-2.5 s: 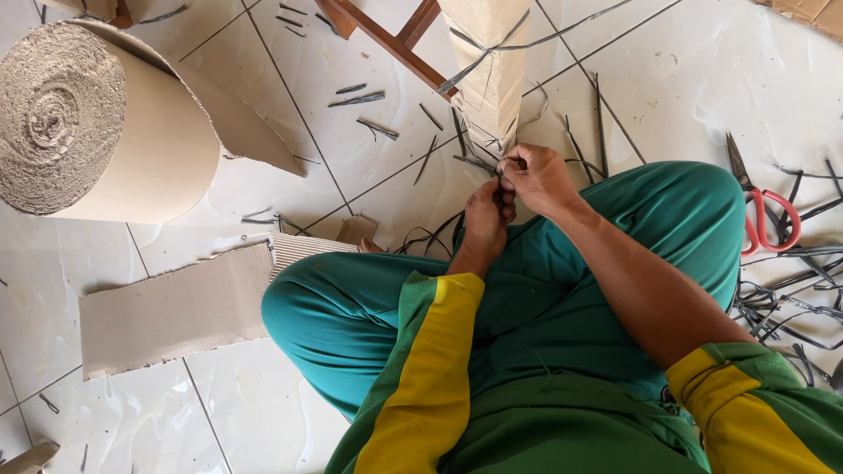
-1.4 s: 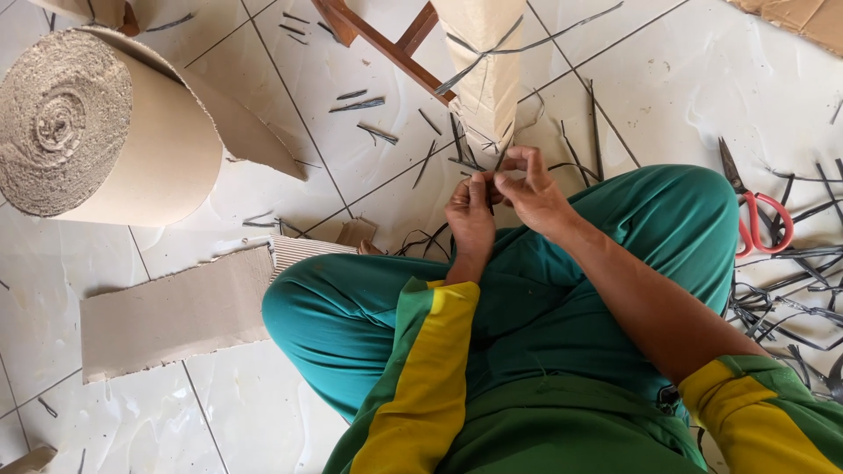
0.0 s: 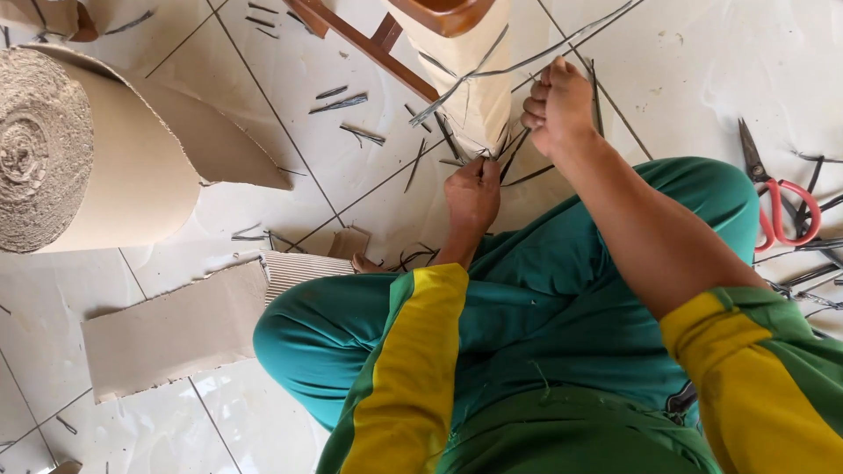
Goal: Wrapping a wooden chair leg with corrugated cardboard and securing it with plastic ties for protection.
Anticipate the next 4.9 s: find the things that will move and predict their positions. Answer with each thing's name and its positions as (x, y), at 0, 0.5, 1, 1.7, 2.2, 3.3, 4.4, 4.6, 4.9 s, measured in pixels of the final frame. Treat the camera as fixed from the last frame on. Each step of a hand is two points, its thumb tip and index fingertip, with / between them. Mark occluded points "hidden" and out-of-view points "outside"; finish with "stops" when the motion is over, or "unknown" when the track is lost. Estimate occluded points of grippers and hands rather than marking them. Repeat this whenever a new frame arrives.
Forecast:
black plastic tie: (503, 158) (506, 151) (490, 166) (485, 175) (478, 174) (480, 169) (488, 171) (496, 164) (510, 164)
left hand: (490, 164)/(490, 179) (493, 169)/(488, 184) (487, 159)/(502, 165) (496, 173)/(507, 184) (478, 175)/(478, 169) (488, 167)/(475, 161) (444, 170)/(450, 189) (469, 156)/(477, 165) (492, 144)/(478, 150)
right hand: (553, 75)/(552, 79) (550, 56)/(543, 70) (559, 208)/(571, 217) (492, 157)/(506, 178) (508, 170)/(488, 157) (496, 159)/(494, 163) (554, 109)/(541, 112) (520, 174)/(516, 161) (497, 190)/(488, 177)

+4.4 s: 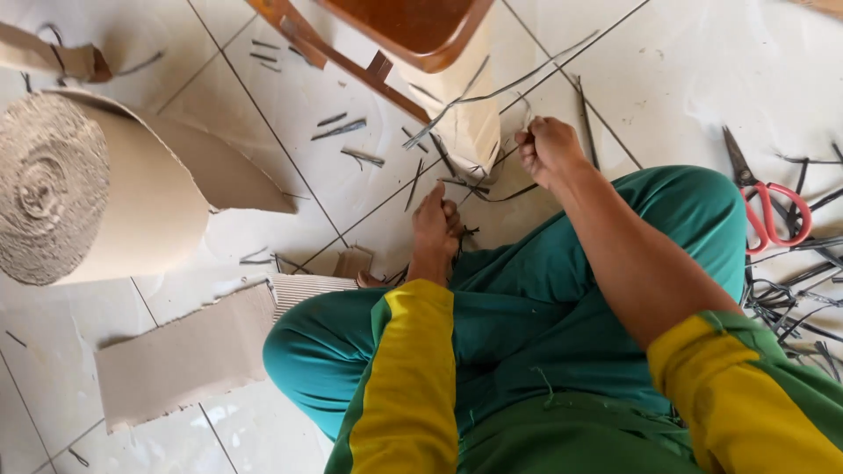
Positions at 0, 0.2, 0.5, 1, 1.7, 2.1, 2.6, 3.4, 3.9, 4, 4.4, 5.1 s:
red-handled scissors: (759, 192) (759, 192) (759, 192) (759, 192) (795, 149) (588, 121) (480, 149) (458, 163) (561, 128) (561, 138) (583, 115) (583, 115)
wooden chair: (402, 39) (402, 39) (402, 39) (402, 39) (402, 39) (402, 39) (402, 39) (402, 39) (402, 39) (402, 39) outside outside
black plastic tie: (477, 182) (477, 171) (469, 162) (457, 149) (426, 153) (419, 155) (417, 151) (423, 148) (243, 125) stops
left hand: (435, 182)/(442, 200) (459, 168)/(468, 176) (482, 156)/(468, 162) (468, 148)/(463, 157) (434, 157)/(437, 157) (431, 152)/(437, 153) (433, 152)/(442, 150) (438, 165)/(445, 163) (441, 159)/(394, 145) (437, 145)/(379, 135) outside (281, 75)/(222, 62)
right hand: (540, 122)/(528, 125) (509, 185)/(505, 172) (487, 199)/(478, 187) (832, 185)/(828, 175) (804, 171)/(797, 158) (585, 130)/(571, 97) (477, 159)/(477, 148) (459, 168)/(465, 155) (582, 133)/(567, 110) (567, 129)/(552, 102) (518, 134)/(513, 121) outside

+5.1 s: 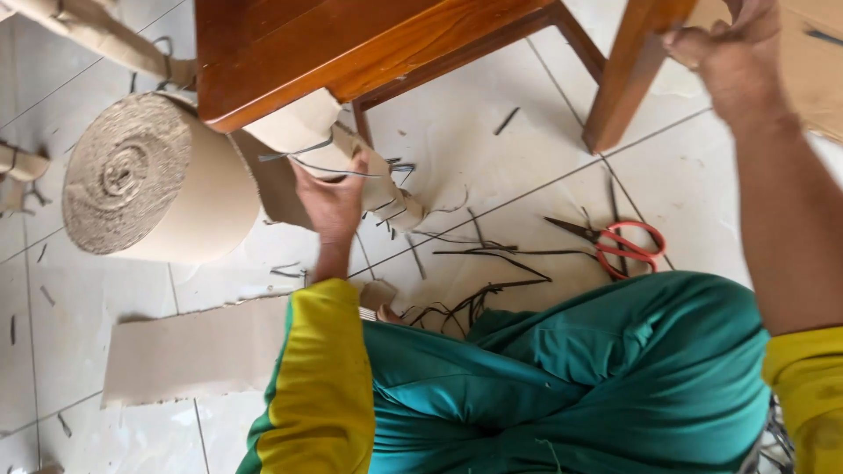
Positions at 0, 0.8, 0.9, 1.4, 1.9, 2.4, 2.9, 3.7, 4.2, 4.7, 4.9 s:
wooden chair: (408, 46) (384, 83) (401, 88) (386, 149) stops
small corrugated cardboard piece: (319, 314) (319, 314) (319, 314) (319, 314) (319, 314) (319, 314) (252, 289) (491, 211) (662, 156) (545, 211) (528, 240)
left hand: (365, 157)/(317, 138) (304, 112)/(254, 112) (310, 109)/(254, 111) (387, 285)/(384, 248) (320, 335)/(301, 319) (328, 336)/(320, 333) (270, 321)/(276, 323) (398, 261)/(401, 252) (411, 302)/(422, 247) (362, 297)/(342, 271) (241, 368)/(225, 375)
right hand: (677, 45)/outside (564, 108)/(609, 64) (552, 112)/(589, 69) (536, 233)/(534, 221) (527, 257)/(529, 239) (522, 242)/(526, 229) (525, 249)/(524, 231) (530, 237)/(539, 204) (716, 197)/(738, 182) (597, 255)/(590, 220) (561, 249)/(574, 235)

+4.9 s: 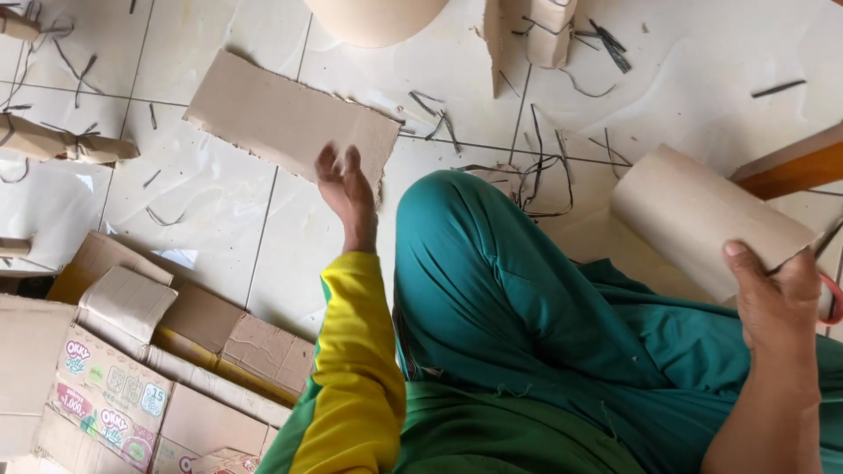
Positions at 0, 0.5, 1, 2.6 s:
small corrugated cardboard piece: (705, 221) (524, 132) stops
long corrugated cardboard strip: (290, 121) (293, 116) (305, 99) outside
left hand: (359, 151)/(338, 149) (354, 175)/(351, 179) (354, 130)/(332, 123) (702, 221)/(681, 155)
right hand: (740, 249)/(764, 246) (757, 239)/(772, 226) (691, 243)/(707, 234) outside

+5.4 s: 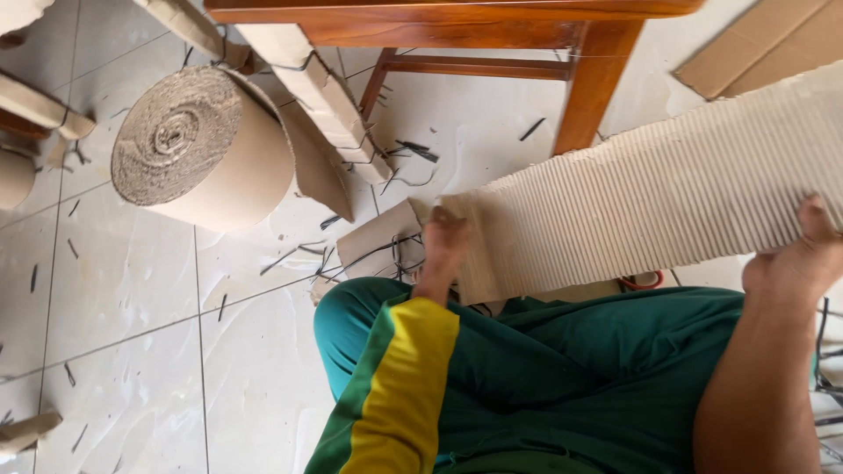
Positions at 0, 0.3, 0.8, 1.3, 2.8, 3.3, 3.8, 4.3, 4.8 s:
long corrugated cardboard strip: (639, 198) (576, 235) (530, 101) (589, 149) (530, 182) (609, 148) (643, 147) (664, 128) (651, 111)
left hand: (467, 221)/(455, 209) (402, 234)/(367, 160) (289, 101)/(272, 56) (556, 19)/(516, 63) (467, 134)/(461, 109) (543, 192)/(506, 141) (532, 223)/(518, 219) (547, 213)/(522, 188) (577, 94)/(583, 81)
right hand: (817, 206)/(806, 193) (771, 237)/(796, 189) (704, 204)/(673, 220) (604, 185)/(608, 181) (633, 198)/(696, 121) (696, 127)/(744, 152) (742, 134)/(763, 158) (746, 135)/(734, 142) (759, 107)/(780, 116)

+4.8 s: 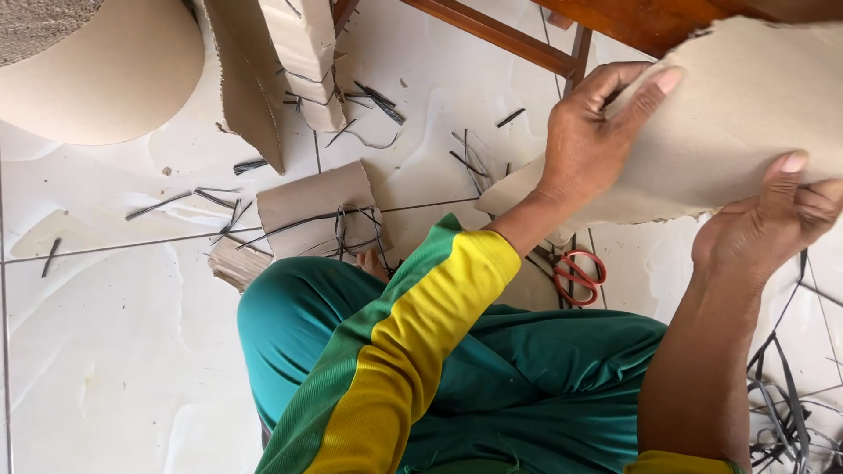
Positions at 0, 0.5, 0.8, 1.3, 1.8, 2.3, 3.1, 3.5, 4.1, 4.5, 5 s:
red-handled scissors: (570, 271) hidden hidden hidden (570, 256) (554, 252) (569, 252) (660, 353) outside (593, 444) (590, 434)
long corrugated cardboard strip: (705, 138) (727, 251) (495, 283) (558, 270) (475, 170) (437, 182) (455, 193) (431, 211) (487, 273) (490, 273) (497, 290)
left hand: (662, 96)/(657, 82) (654, 268)/(661, 264) (641, 334)/(656, 322) (560, 257)/(547, 248) (432, 139)/(421, 143) (380, 111)/(385, 110) (380, 120)/(394, 122) (356, 117)/(389, 143) (448, 161)/(453, 208) (458, 170)/(458, 214) (482, 183)/(467, 229)
right hand: (793, 166)/(795, 177) (661, 295)/(736, 212) (614, 328)/(615, 314) (602, 277)/(611, 283) (565, 278)/(562, 249) (556, 267)/(556, 244) (575, 259)/(580, 231) (662, 376)/(622, 318) outside/(570, 444) (586, 444)/(556, 375) (579, 420)/(569, 375)

